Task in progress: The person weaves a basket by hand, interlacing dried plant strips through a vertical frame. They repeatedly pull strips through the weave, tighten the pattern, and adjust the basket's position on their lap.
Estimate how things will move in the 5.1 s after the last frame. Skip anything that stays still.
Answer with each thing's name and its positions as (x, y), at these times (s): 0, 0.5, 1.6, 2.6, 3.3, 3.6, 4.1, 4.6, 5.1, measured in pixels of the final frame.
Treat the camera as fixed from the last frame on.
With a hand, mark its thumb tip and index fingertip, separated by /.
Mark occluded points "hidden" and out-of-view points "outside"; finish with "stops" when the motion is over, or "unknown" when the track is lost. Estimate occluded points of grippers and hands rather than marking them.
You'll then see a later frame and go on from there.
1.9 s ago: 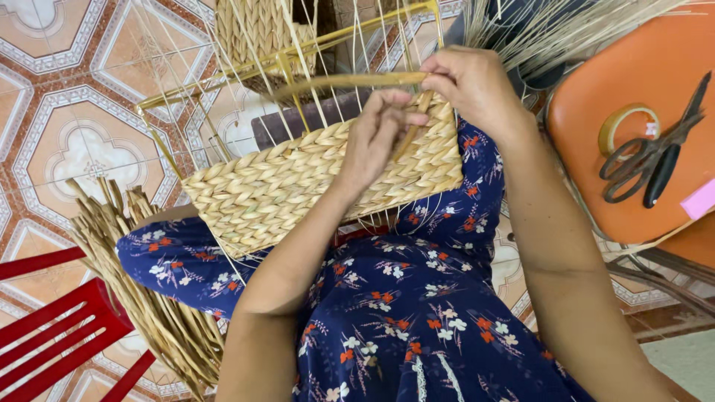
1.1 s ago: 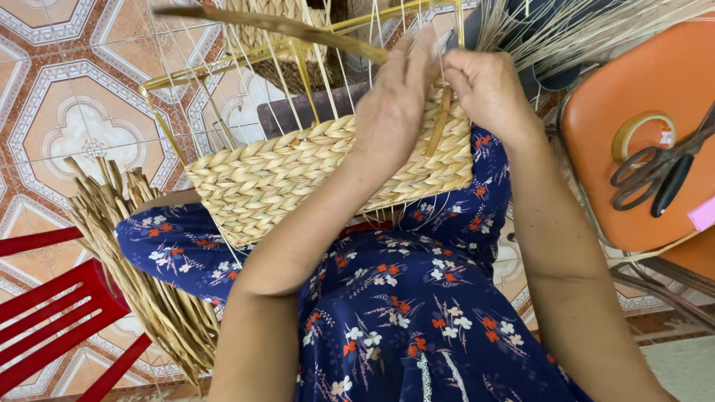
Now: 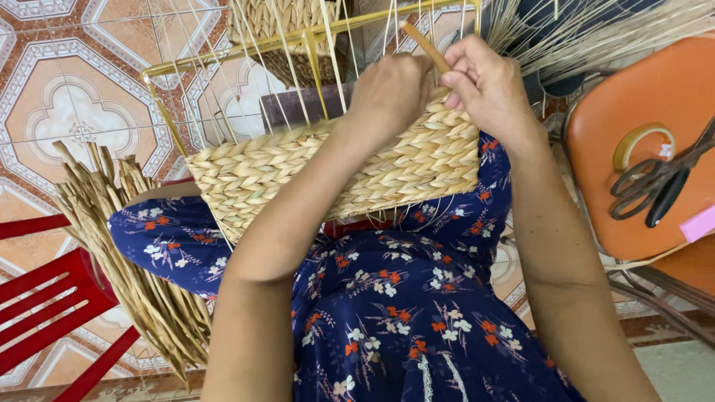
woven basket on yellow wire frame: (328, 151) (325, 152) (369, 119) (369, 128) (321, 174) (322, 171) (328, 167) (328, 161) (323, 158)
brownish dried plant strip: (289, 164) (274, 196) (405, 123) (402, 129) (390, 131) (391, 138) (409, 134) (394, 131) hidden
short dried plant strip: (427, 47) hidden (434, 65) (431, 73) (387, 101) (392, 102) (399, 104) (393, 108) hidden
long pale dried plant strip: hidden hidden hidden outside (211, 187) (218, 192) (220, 186) (242, 174) (259, 151)
left hand: (440, 75)/(433, 73) (422, 85)/(413, 68) (88, 221)/(87, 217) outside (364, 172)/(357, 161) (371, 178)/(368, 152) (383, 182)/(379, 132) (385, 133)/(388, 112) (424, 100)/(421, 96)
right hand: (450, 72)/(448, 62) (446, 77)/(435, 72) (509, 78)/(504, 75) (505, 82)/(508, 75) (393, 167)/(395, 139) (432, 152)/(436, 142) (411, 152)/(407, 142) (469, 99)/(465, 80) (452, 93)/(457, 89)

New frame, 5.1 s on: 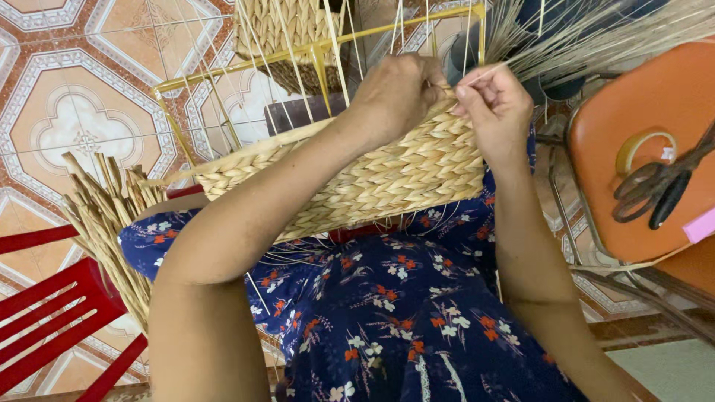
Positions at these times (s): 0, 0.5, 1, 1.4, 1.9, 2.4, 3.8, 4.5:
brownish dried plant strip: hidden hidden hidden (283, 185) (311, 130) (311, 115) (272, 134) (273, 132)
long pale dried plant strip: (274, 142) (277, 147) (275, 155) (272, 176) (269, 179) (264, 186) (255, 209) (252, 99)
left hand: (435, 93)/(432, 90) (445, 99)/(445, 85) (438, 105)/(439, 89) (412, 118)/(420, 95) (398, 97)/(397, 95) (400, 90)/(402, 87) (391, 129)/(376, 108) (407, 108)/(390, 94)
right hand: (462, 87)/(466, 84) (468, 114)/(473, 110) (455, 74)/(460, 77) (462, 61)/(462, 61) (430, 92)/(434, 90) (432, 94)/(434, 90) (428, 83)/(434, 78) (409, 98)/(413, 93)

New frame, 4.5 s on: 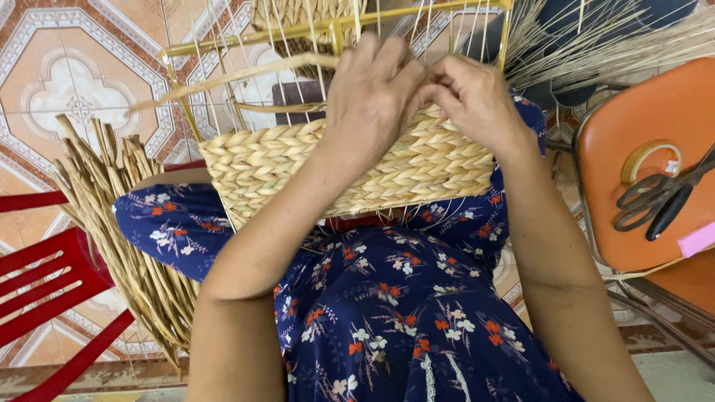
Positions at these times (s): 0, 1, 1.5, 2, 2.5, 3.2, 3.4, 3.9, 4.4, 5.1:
woven basket on yellow wire frame: (344, 136) (344, 133) (345, 126) (346, 127) (346, 127) (350, 122) stops
brownish dried plant strip: (285, 108) (250, 64) (310, 52) (368, 40) (422, 29) (290, 115) (282, 116) (264, 119) (306, 114) (370, 107)
long pale dried plant strip: (268, 69) (406, 119) (263, 139) (253, 140) (264, 164) (273, 169) (270, 141) (249, 96) (313, 46) (296, 54)
left hand: (431, 93)/(414, 77) (404, 94)/(393, 44) (399, 121)/(406, 81) (410, 94)/(387, 78) (418, 62)/(409, 73) (406, 115)/(381, 106) (402, 104)/(393, 87) (367, 85)/(359, 73) (381, 36)/(384, 32) (337, 120)/(334, 114)
right hand: (430, 83)/(435, 79) (432, 88)/(422, 87) (437, 65)/(439, 60) (415, 79)/(415, 74) (428, 71)/(424, 66) (418, 72)/(417, 66) (416, 72)/(417, 64) (389, 89)/(390, 82) (410, 74)/(408, 68) (394, 84)/(393, 77)

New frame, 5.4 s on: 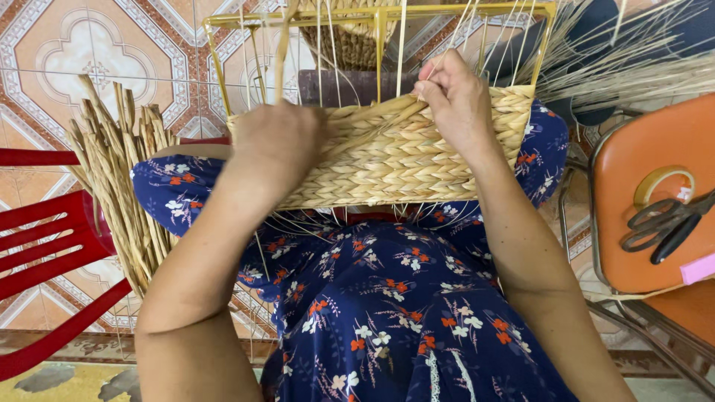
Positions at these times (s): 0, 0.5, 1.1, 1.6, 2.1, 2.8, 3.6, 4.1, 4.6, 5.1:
brownish dried plant strip: (369, 112) hidden hidden hidden (350, 116) (356, 116) (363, 115) (366, 113) stops
long pale dried plant strip: (281, 56) (304, 47) (342, 12) (320, 33) (312, 152) (314, 44) outside outside (334, 74) (275, 121)
left hand: (323, 121)/(308, 130) (380, 123)/(387, 92) (396, 86)/(389, 83) (372, 91)/(376, 60) (276, 137)/(255, 158) (340, 81)/(337, 77) (377, 51)/(379, 18) (382, 37)/(369, 25) (303, 93)/(322, 98) (235, 134)/(231, 133)
right hand: (421, 80)/(428, 76) (435, 69)/(432, 57) (414, 79)/(411, 80) (407, 85)/(399, 86) (409, 80)/(406, 74) (385, 99)/(380, 84) (402, 54)/(407, 44) (394, 73)/(393, 64) (393, 67)/(391, 52) (400, 70)/(397, 50)

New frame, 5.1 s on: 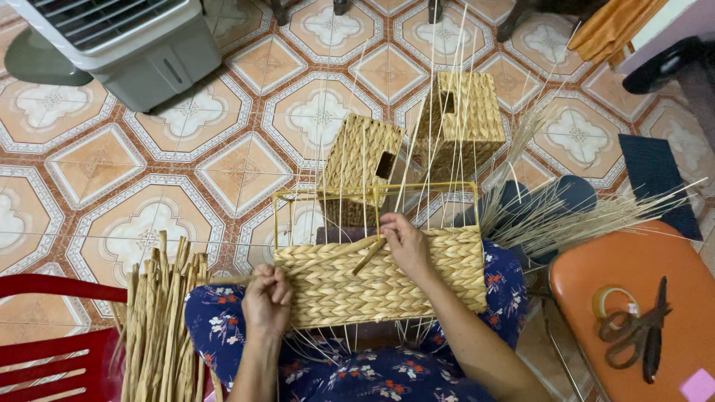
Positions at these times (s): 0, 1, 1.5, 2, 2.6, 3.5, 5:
brownish dried plant strip: (369, 257) (360, 239) (355, 229) (352, 237) (332, 251) hidden hidden
long pale dried plant strip: (302, 264) (261, 293) (241, 311) (259, 328) (329, 283) (323, 307) (337, 287)
left hand: (271, 274)/(270, 272) (362, 249)/(357, 246) (350, 243)/(359, 234) (354, 247)/(348, 231) (302, 251)/(301, 244) (161, 314)/(158, 320) (331, 251)/(329, 249)
right hand: (388, 230)/(385, 219) (391, 228)/(386, 217) (369, 241)/(369, 237) (369, 238)/(364, 237) (372, 237)/(370, 229) (403, 244)/(400, 241) (397, 247)/(390, 240)

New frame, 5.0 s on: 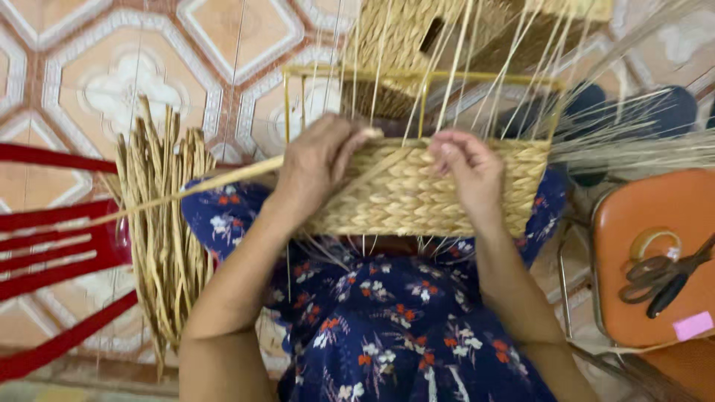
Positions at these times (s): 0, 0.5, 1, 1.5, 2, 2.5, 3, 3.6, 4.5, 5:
woven basket on yellow wire frame: (418, 165) (417, 164) (416, 163) (413, 161) (415, 163) (411, 161) (411, 161) (411, 160) (426, 169) (431, 177)
long pale dried plant strip: (363, 179) (391, 162) (398, 162) (331, 161) (256, 159) (266, 170) (344, 90) (338, 117) (330, 151) (343, 164)
long pale dried plant strip: (212, 184) (223, 181) (223, 189) (223, 214) (212, 218) (218, 224) (230, 222) (205, 259) (296, 219) (318, 222)
left hand: (367, 136)/(365, 133) (398, 140)/(392, 135) (398, 141)/(394, 133) (380, 168)/(392, 133) (363, 141)/(361, 135) (363, 132)/(363, 127) (368, 132)/(364, 141) (396, 139)/(397, 127) (283, 157)/(278, 138) (305, 182)/(297, 164)
right hand: (445, 142)/(438, 131) (419, 135)/(424, 131) (419, 157)/(424, 158) (406, 122)/(413, 121) (387, 144)/(386, 133) (389, 141)/(388, 135) (397, 129)/(395, 126) (390, 128)/(386, 131) (540, 178)/(548, 163) (542, 194)/(553, 174)

